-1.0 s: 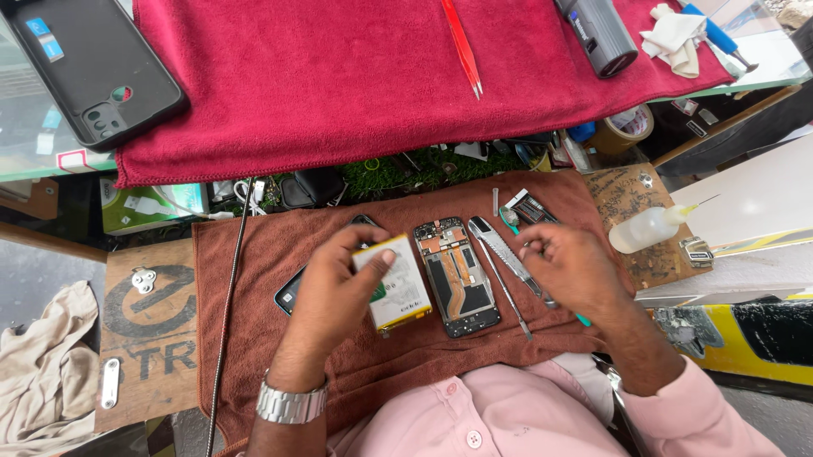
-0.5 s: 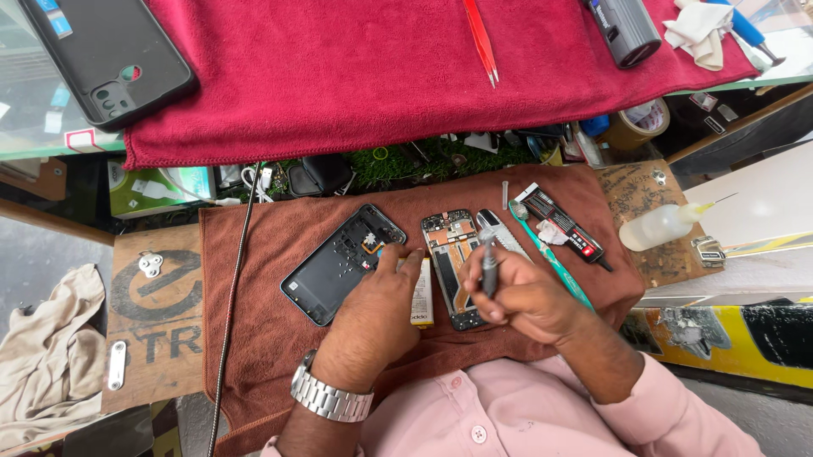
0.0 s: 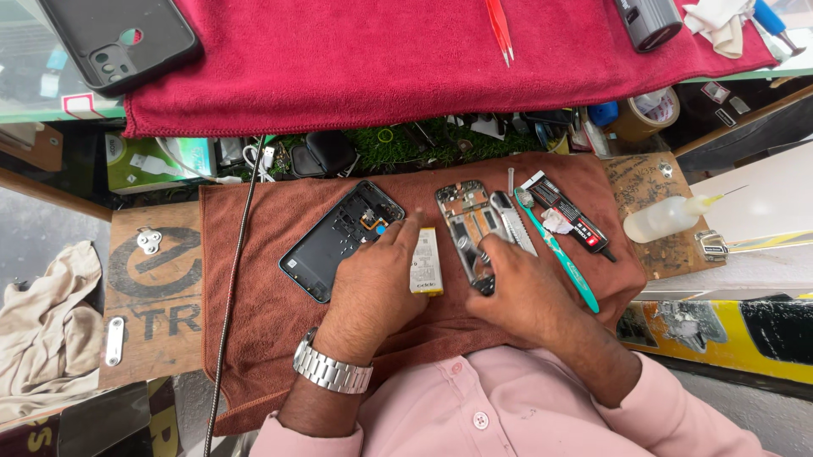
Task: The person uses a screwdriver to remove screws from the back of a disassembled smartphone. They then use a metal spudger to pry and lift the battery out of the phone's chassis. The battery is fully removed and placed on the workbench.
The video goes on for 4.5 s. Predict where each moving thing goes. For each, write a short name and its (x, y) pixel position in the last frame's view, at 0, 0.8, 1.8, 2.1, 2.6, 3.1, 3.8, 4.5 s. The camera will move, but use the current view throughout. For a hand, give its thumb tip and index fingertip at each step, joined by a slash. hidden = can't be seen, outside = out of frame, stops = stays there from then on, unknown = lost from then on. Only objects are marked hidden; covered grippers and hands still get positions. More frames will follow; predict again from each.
small grey screwdriver: (484, 264) (459, 274) (474, 277) (463, 273) (456, 283) (454, 281) (453, 280) (492, 268)
open phone chassis with copper flex cables: (473, 231) (475, 222) (482, 210) stops
left hand: (419, 295)/(415, 211) (431, 303)/(419, 226) (422, 306)/(415, 224) (428, 309)/(421, 223) stops
right hand: (475, 292)/(489, 262) (469, 281)/(457, 264) (480, 287)/(472, 272) (471, 280)/(467, 266) (478, 289)/(459, 275) (474, 285)/(456, 272) (469, 283)/(455, 274) (478, 271)/(478, 257)

